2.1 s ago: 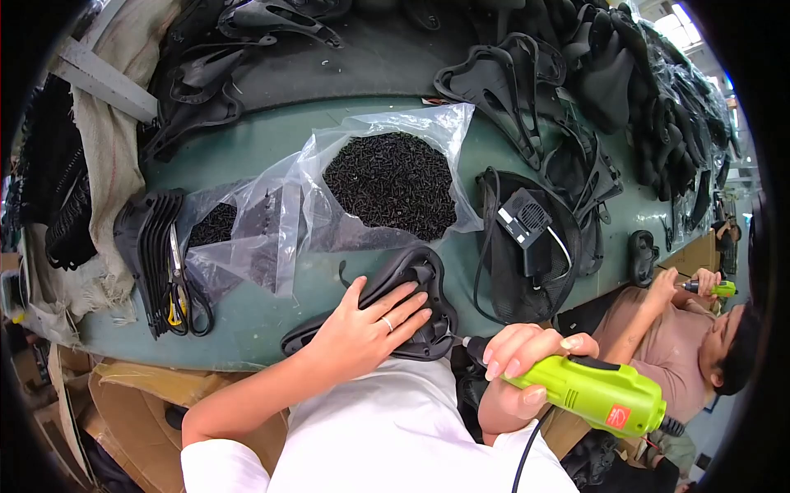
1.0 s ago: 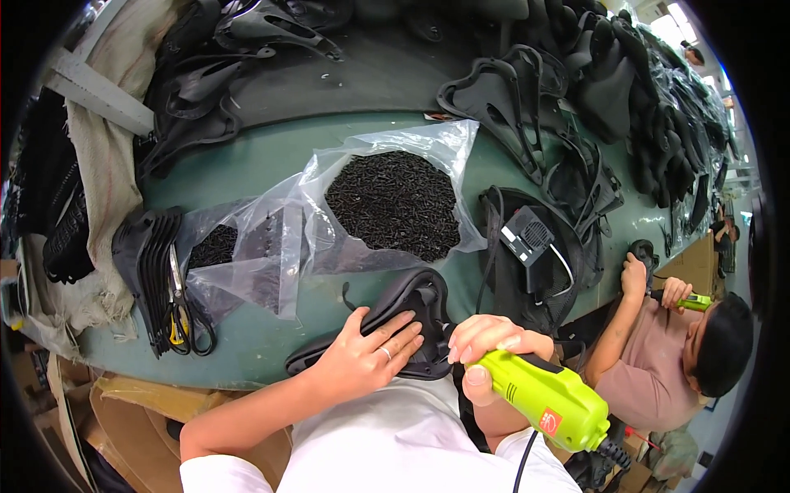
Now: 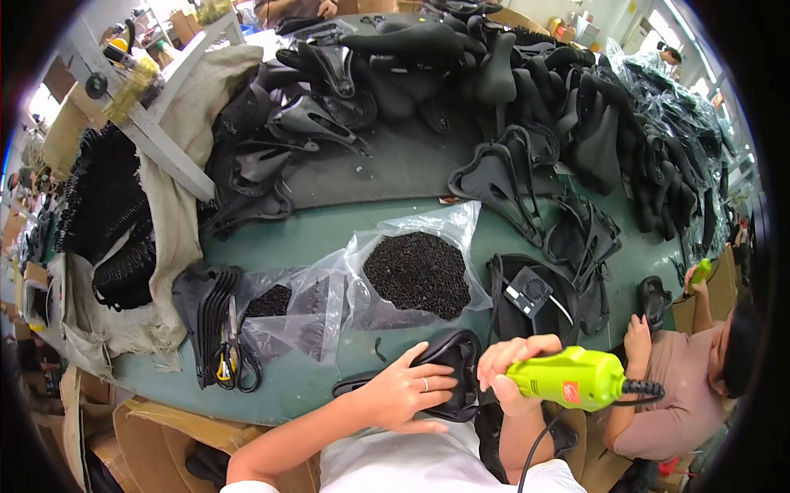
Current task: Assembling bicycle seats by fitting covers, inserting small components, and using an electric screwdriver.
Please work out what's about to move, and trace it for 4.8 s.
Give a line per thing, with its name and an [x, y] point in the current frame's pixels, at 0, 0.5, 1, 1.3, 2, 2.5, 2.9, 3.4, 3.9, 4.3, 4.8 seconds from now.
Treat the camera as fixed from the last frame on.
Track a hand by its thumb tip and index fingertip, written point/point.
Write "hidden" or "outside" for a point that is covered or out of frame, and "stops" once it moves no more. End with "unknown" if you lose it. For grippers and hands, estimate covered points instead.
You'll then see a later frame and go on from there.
lime green electric screwdriver: [558, 378] [566, 385] [569, 393] [524, 423] [449, 458] [398, 444] [386, 438] [366, 429] [387, 409] [504, 454] [570, 424]
black bicycle seat with base cover: [426, 380] [425, 375] [425, 375] [425, 375] [425, 375] [422, 369] [425, 366] [421, 362] [415, 365] [425, 374] [425, 374]
left hand: [440, 411]/[451, 388] [418, 287]/[409, 279] [422, 301]/[409, 304] [424, 418]/[405, 420] [378, 407]/[332, 370] [372, 384]/[359, 376] [376, 386]/[361, 378] [375, 389]/[356, 377] [372, 388]/[358, 377] [356, 369]/[340, 361] [405, 279]/[401, 276]
right hand: [489, 379]/[524, 352] [506, 386]/[539, 353] [517, 395]/[548, 359] [470, 434]/[496, 394] [395, 449]/[432, 415] [356, 440]/[381, 406] [352, 432]/[372, 399] [329, 426]/[339, 399] [330, 402]/[351, 381] [429, 454]/[472, 419] [502, 424]/[542, 393]

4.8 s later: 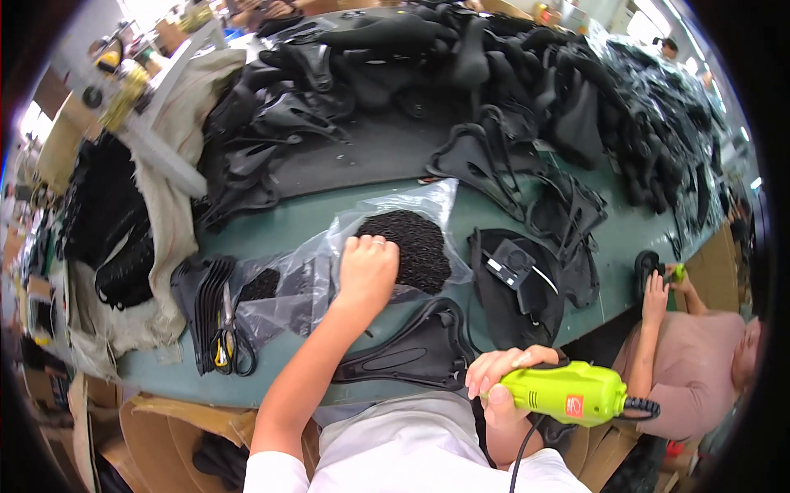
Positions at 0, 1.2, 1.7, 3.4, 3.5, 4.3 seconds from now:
lime green electric screwdriver: [555, 391] [581, 352] [565, 399] [547, 390] [547, 388] [554, 343]
left hand: [390, 259]/[386, 257] [444, 372]/[439, 360] [394, 260]/[386, 261] [442, 380]/[435, 372] [442, 379]/[436, 372] [431, 307]/[414, 289]
right hand: [484, 392]/[523, 360] [531, 364]/[548, 329] [513, 394]/[541, 372] [487, 406]/[522, 367] [485, 405]/[520, 365] [496, 332]/[529, 308]

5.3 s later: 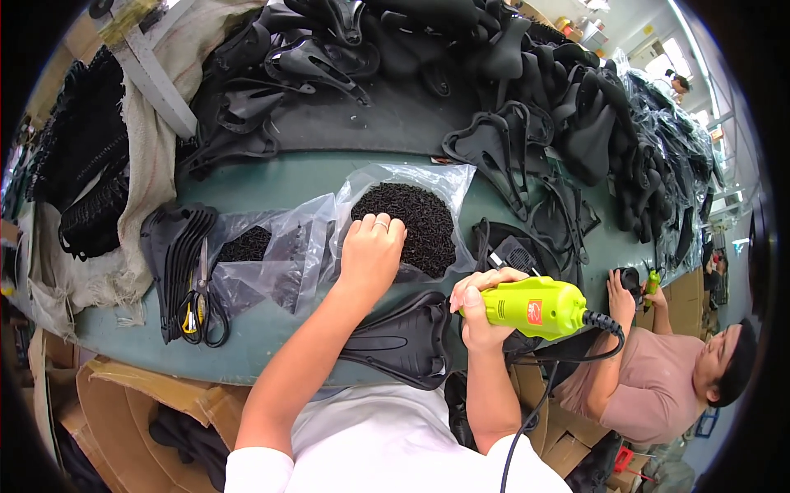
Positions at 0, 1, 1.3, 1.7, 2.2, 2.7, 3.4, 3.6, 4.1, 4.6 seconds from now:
lime green electric screwdriver: [525, 307] [557, 359] [544, 363] [521, 350] [548, 370] [561, 380] [565, 377] [568, 372] [572, 388] [570, 392]
black bicycle seat with base cover: [397, 343] [390, 349] [391, 349] [389, 353] [404, 339] [404, 337] [404, 337] [404, 337] [408, 329] [407, 329]
left hand: [402, 234]/[394, 235] [416, 355]/[415, 344] [412, 333]/[402, 307] [409, 333]/[391, 323] [413, 304]/[402, 282] [392, 227]/[386, 226] [428, 357]/[428, 348] [430, 359]/[426, 355] [447, 378]/[449, 362] [439, 378]/[437, 365]
right hand: [463, 290]/[494, 273] [497, 364]/[521, 324] [485, 350]/[515, 322] [439, 337]/[478, 314] [465, 368]/[506, 329] [503, 383]/[538, 343] [503, 379]/[538, 345] [512, 382]/[542, 344] [544, 401]/[566, 364] [540, 403]/[559, 366]

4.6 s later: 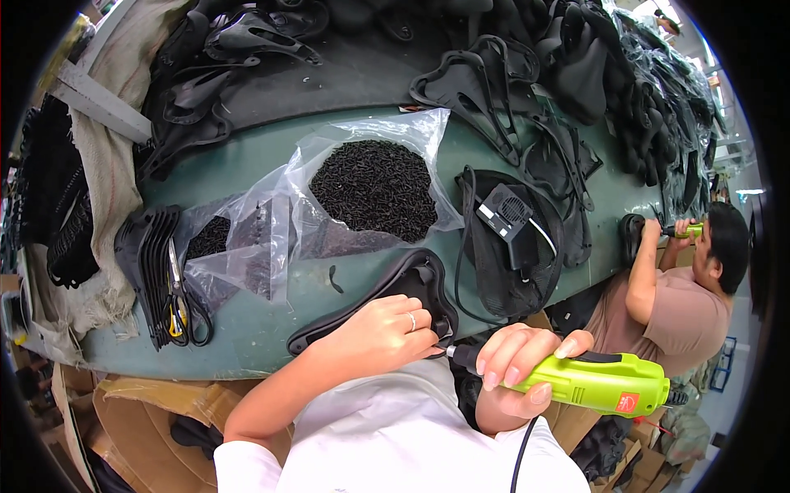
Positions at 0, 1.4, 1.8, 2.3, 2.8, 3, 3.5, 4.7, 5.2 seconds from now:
lime green electric screwdriver: [578, 380] [528, 399] [530, 400] [523, 389] [493, 364] [477, 353] [460, 349] [511, 372] [546, 370]
left hand: [432, 355]/[428, 341] [372, 197]/[364, 194] [371, 182]/[360, 184] [390, 356]/[377, 350] [345, 292]/[329, 281] [363, 220]/[349, 213] [375, 205]/[374, 201] [374, 355]/[358, 357] [399, 378]/[387, 344]
right hand: [542, 395]/[565, 347] [442, 399]/[476, 367] [452, 409]/[482, 368] [446, 409]/[482, 359] [407, 364]/[445, 326] [392, 343]/[432, 309] [385, 345]/[416, 303] [441, 377]/[468, 332] [481, 396]/[503, 341]

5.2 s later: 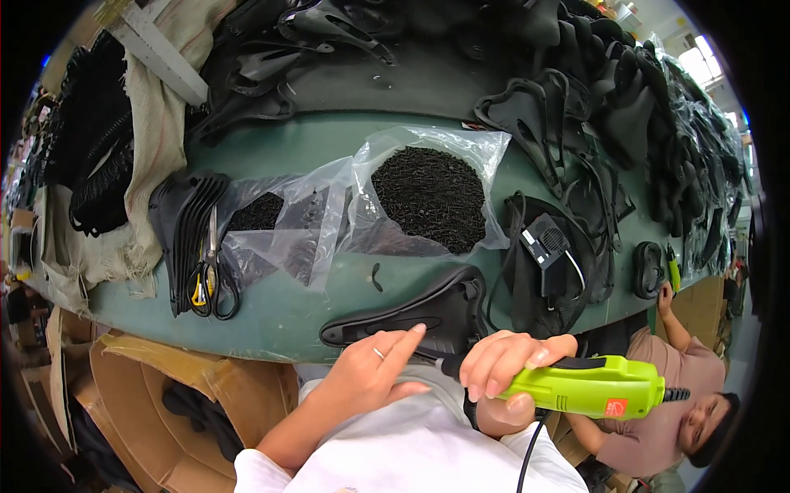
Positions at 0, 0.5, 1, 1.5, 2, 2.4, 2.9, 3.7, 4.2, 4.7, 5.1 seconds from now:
lime green electric screwdriver: [574, 386] [609, 395] [545, 380] [491, 385] [497, 372] [554, 455] [575, 449] [495, 352] [429, 349] [472, 355] [527, 377]
black bicycle seat with base cover: [422, 320] [403, 319] [393, 348] [387, 352] [385, 353] [381, 355] [206, 412] hidden hidden hidden hidden
left hand: [423, 382]/[419, 347] [382, 356]/[387, 329] [401, 325]/[386, 320] [402, 326]/[387, 322] [407, 324]/[392, 320] [365, 348]/[355, 331] [172, 388]/[198, 398] [388, 286]/[400, 288] [416, 205]/[411, 199] [427, 248]/[437, 226] [425, 320]/[414, 312]
right hand: [514, 403]/[540, 355] [584, 403]/[610, 361] [482, 376]/[517, 339] [408, 361]/[443, 335] [409, 363]/[448, 331] [481, 451]/[530, 414] [522, 458]/[568, 410] [439, 331]/[480, 309] [403, 325]/[436, 303] [424, 322]/[456, 306] [472, 367]/[510, 337]

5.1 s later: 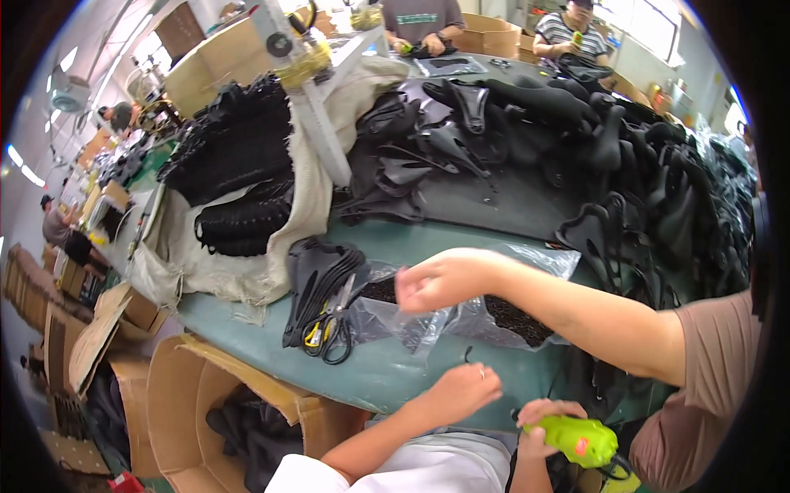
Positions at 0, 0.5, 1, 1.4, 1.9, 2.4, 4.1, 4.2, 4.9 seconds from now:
lime green electric screwdriver: [571, 439] [588, 447] [584, 450] [585, 452] [579, 456] [569, 456] [557, 362] [554, 360] [546, 366]
black bicycle seat with open underside: [469, 104] [469, 104] [469, 104] [469, 104] [469, 104] [471, 104] [428, 392] stops
left hand: [496, 397]/[489, 389] [496, 427]/[495, 418] [493, 428]/[494, 420] [492, 428]/[494, 420] [455, 253]/[448, 245] [484, 148]/[464, 132] [451, 429]/[472, 431] [397, 394]/[407, 396] [356, 354]/[335, 345]
right hand: [531, 427]/[562, 408] [548, 444]/[574, 417] [531, 446]/[567, 419] [532, 451]/[567, 424] [532, 450]/[562, 424] [539, 433]/[547, 413] [541, 393]/[566, 360] [540, 389]/[570, 356] [533, 391]/[566, 352]

